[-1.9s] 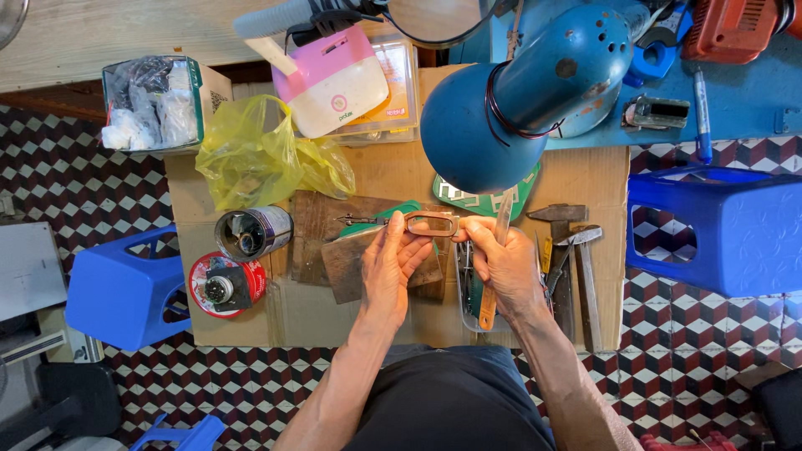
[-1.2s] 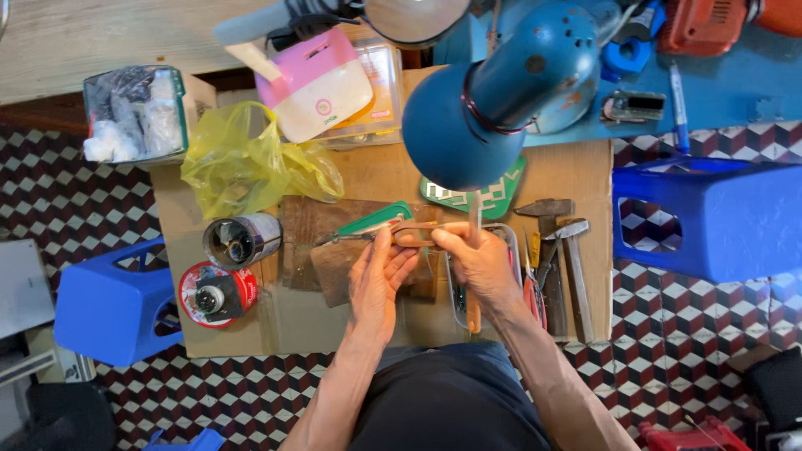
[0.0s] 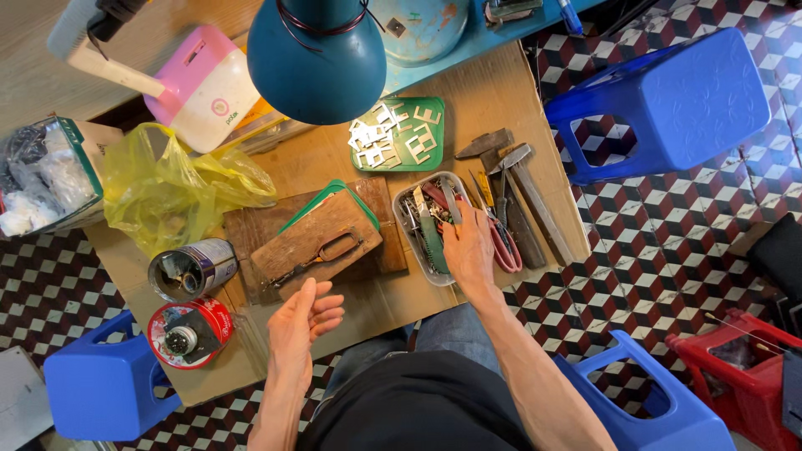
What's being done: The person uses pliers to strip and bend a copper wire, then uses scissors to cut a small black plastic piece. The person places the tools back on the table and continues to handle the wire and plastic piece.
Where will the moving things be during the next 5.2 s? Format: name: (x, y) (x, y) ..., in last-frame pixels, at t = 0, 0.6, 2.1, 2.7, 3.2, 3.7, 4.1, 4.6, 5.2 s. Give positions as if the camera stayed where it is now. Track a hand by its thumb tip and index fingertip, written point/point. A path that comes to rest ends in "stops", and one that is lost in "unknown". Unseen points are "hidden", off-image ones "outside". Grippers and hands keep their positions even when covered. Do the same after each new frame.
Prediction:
copper wire loop with dark stem: (316, 259) (316, 259) (316, 259) (329, 257) (302, 271) (309, 272) (315, 275) (292, 302) (287, 280)
green-handled knife: (430, 232) (430, 232) (502, 223) (480, 216) (438, 213) stops
small wooden block: (316, 248) (316, 248) (338, 234) (339, 239) (304, 252) (304, 257) (309, 265) (291, 290) (286, 270)
green-rimmed container: (331, 207) (331, 207) (331, 207) (331, 207) (331, 207) (326, 223) (330, 220) (323, 241) (316, 222)
flat brown wooden board: (307, 232) (307, 232) (307, 232) (307, 232) (307, 232) (284, 240) (284, 248) (319, 237) (319, 237)
left hand: (308, 283)/(328, 287) (291, 302)/(321, 325) (354, 274)/(311, 204) (340, 276)/(318, 205) (314, 288)/(269, 219) (320, 300)/(243, 250) (227, 305)/(265, 281) (210, 305)/(245, 286) (138, 322)/(167, 291)
right hand: (450, 225)/(461, 205) (415, 168)/(414, 172) (497, 242)/(505, 233) (488, 246)/(494, 229) (400, 213)/(400, 202) (335, 206)/(331, 206) (325, 215)/(317, 227) (327, 256)/(326, 240) (436, 253)/(468, 232)

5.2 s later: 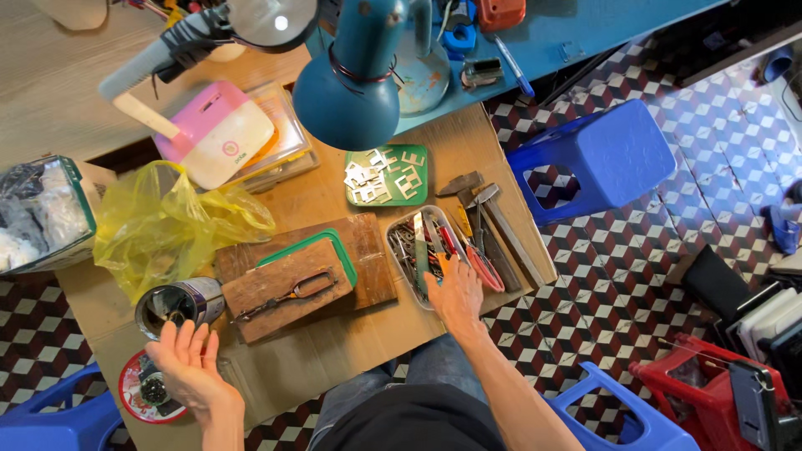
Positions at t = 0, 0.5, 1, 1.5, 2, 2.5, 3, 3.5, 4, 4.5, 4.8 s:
orange-handled file: (437, 246) (437, 246) (499, 244) (491, 274) (433, 281) (433, 281) (433, 281) (433, 281) (427, 279) (437, 288) (444, 293)
green-handled knife: (421, 251) (424, 243) (488, 243) (475, 260) (450, 260) (450, 260) (450, 260) (450, 260) (450, 260) (436, 298) (439, 300)
red-handled scissors: (477, 258) (477, 258) (477, 258) (477, 258) (477, 258) (477, 258) (477, 258) (492, 253) (498, 253) (500, 244) (501, 240)
clear plastic tub of small tools: (427, 254) (427, 254) (427, 254) (441, 273) (460, 269) (465, 281) stops
left hand: (149, 350)/(172, 326) (272, 318)/(279, 293) (383, 308)/(387, 309) (427, 306)/(415, 304) (459, 307)/(434, 296) (449, 317)/(438, 315) (455, 326)/(459, 325) (491, 283)/(466, 275) (475, 268)/(444, 267) (461, 294)/(433, 289) (458, 299)/(436, 290)
right hand: (429, 277)/(456, 255) (430, 277)/(442, 246) (487, 276)/(489, 264) (502, 312)/(507, 300) (505, 291)/(499, 282) (530, 264)/(533, 270) (524, 272)/(528, 282) (530, 266)/(519, 264) (535, 264)/(523, 263) (535, 258)/(525, 259) (530, 253)/(521, 255)

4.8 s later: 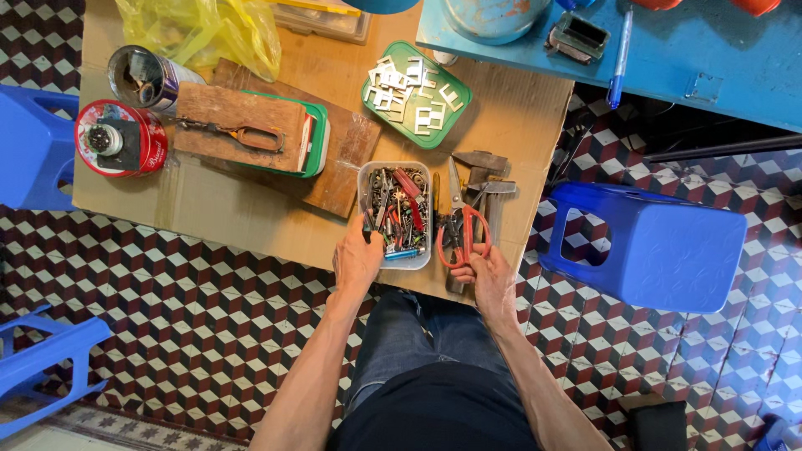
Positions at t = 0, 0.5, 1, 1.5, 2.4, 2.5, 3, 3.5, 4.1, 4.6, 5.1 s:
orange-handled file: (322, 217) (268, 234) stops
green-handled knife: (368, 223) (412, 210) (378, 210) stops
red-handled scissors: (460, 218) (474, 224) (488, 228) (403, 217) stops
small black plastic piece: hidden hidden hidden hidden hidden hidden (120, 109) (74, 106) (235, 179) (265, 167) (260, 181)
left hand: (375, 230)/(367, 210) (399, 218)/(391, 197) (205, 201)/(210, 201) (162, 104)/(161, 98) (192, 108)/(195, 121) (193, 106)/(197, 119) (104, 105)/(121, 114) (50, 101)/(69, 103) (218, 187)/(231, 195) (242, 176)/(263, 192) (250, 171)/(262, 170)
right hand: (475, 252)/(468, 248) (472, 264)/(474, 255) (475, 254)/(488, 260) (291, 224)/(299, 225) (198, 202)/(220, 198) (203, 208)/(226, 207) (153, 175)/(176, 181) (100, 106)/(101, 116) (236, 179)/(247, 179) (263, 160)/(265, 150) (261, 173)/(271, 170)

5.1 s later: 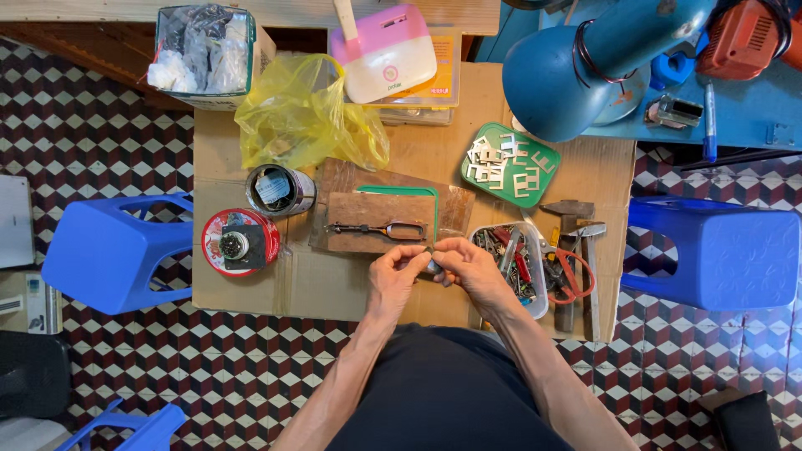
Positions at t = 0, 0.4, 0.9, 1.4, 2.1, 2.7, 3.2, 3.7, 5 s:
small black plastic piece: (432, 262) (432, 237) (430, 235) (429, 235) (427, 237) (458, 239) (469, 244) (482, 238) (499, 239)
left hand: (426, 256)/(425, 252) (422, 237)/(423, 237) (404, 233)/(399, 228) (403, 236)/(398, 230) (415, 240)/(410, 237) (453, 247)/(456, 232) (459, 251)/(458, 238) (473, 254)/(475, 236) (489, 237)/(493, 240)
right hand: (440, 256)/(437, 250) (436, 235)/(438, 238) (439, 232)/(441, 235) (439, 231)/(440, 235) (437, 233)/(438, 237) (468, 251)/(461, 241) (475, 249)/(476, 240) (497, 247)/(492, 227) (514, 235)/(502, 236)

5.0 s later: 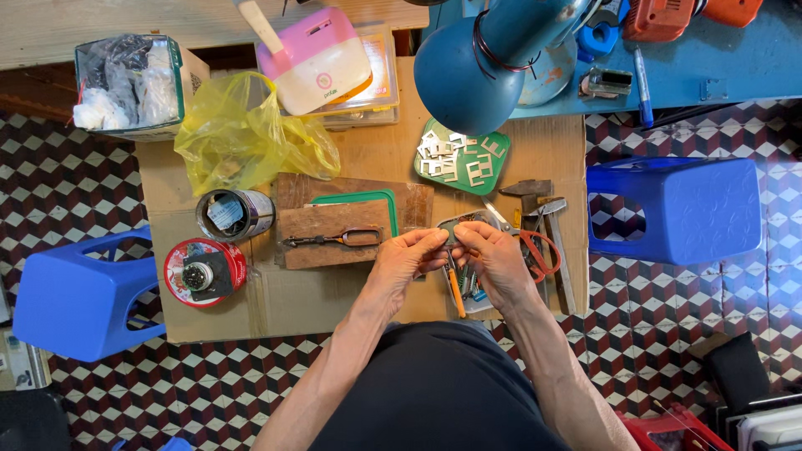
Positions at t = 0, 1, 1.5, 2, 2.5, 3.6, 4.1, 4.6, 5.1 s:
red-handled scissors: (526, 244) (526, 244) (526, 244) (526, 244) (526, 244) (522, 236) (542, 289) (490, 302) (498, 301)
small black plastic piece: (450, 234) (446, 232) (447, 227) (447, 230) (447, 230) (433, 227) (441, 222) stops
left hand: (438, 234)/(445, 236) (435, 232)/(439, 232) (434, 224)/(439, 229) (434, 233)/(440, 234) (427, 230)/(436, 236) (422, 230)/(424, 231) (429, 224)/(429, 225) (447, 221)/(445, 222) (437, 222)/(437, 225)
right hand: (464, 229)/(453, 230) (460, 232)/(451, 228) (452, 233)/(449, 226) (455, 238)/(452, 232) (454, 239)/(451, 233) (525, 271)/(540, 243) (548, 337)/(541, 297) (483, 312)/(487, 326) (490, 310)/(485, 323)

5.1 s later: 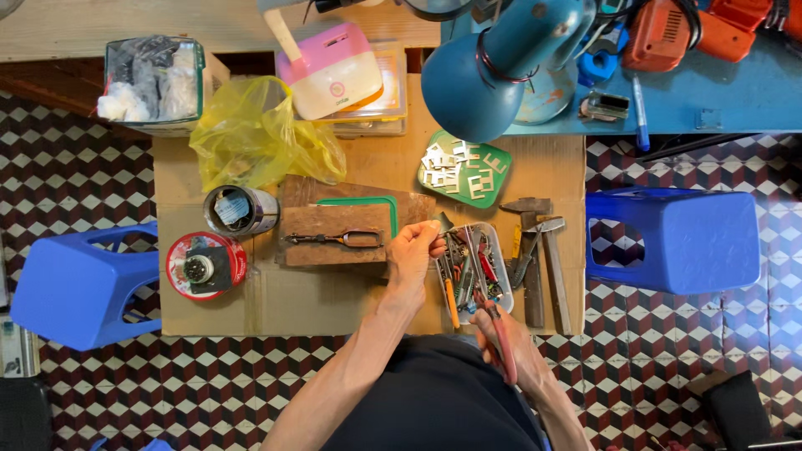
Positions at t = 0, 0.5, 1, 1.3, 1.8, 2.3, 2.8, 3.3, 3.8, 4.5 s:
red-handled scissors: (489, 304) (482, 298) (474, 294) (472, 294) (471, 292) (471, 290) (471, 291) (477, 302) (477, 309) (470, 270)
small black plastic piece: (444, 223) (458, 236) (454, 235) (456, 233) (453, 231) (453, 230) (453, 231) (460, 249) (462, 264) (424, 259)
left hand: (433, 223)/(434, 227) (453, 238)/(452, 239) (445, 235)/(447, 238) (444, 233)/(445, 235) (443, 230)/(446, 234) (445, 230)/(448, 232) (445, 230)/(447, 234) (453, 245)/(456, 251) (455, 259)/(457, 264) (415, 261)/(419, 262)
right hand: (479, 310)/(475, 326) (478, 301)/(466, 323) (482, 299)/(459, 323) (472, 298)/(458, 321) (466, 298)/(456, 320) (472, 295)/(455, 317) (469, 298)/(458, 319) (474, 306)/(466, 334) (473, 314)/(470, 342) (429, 265)/(420, 268)

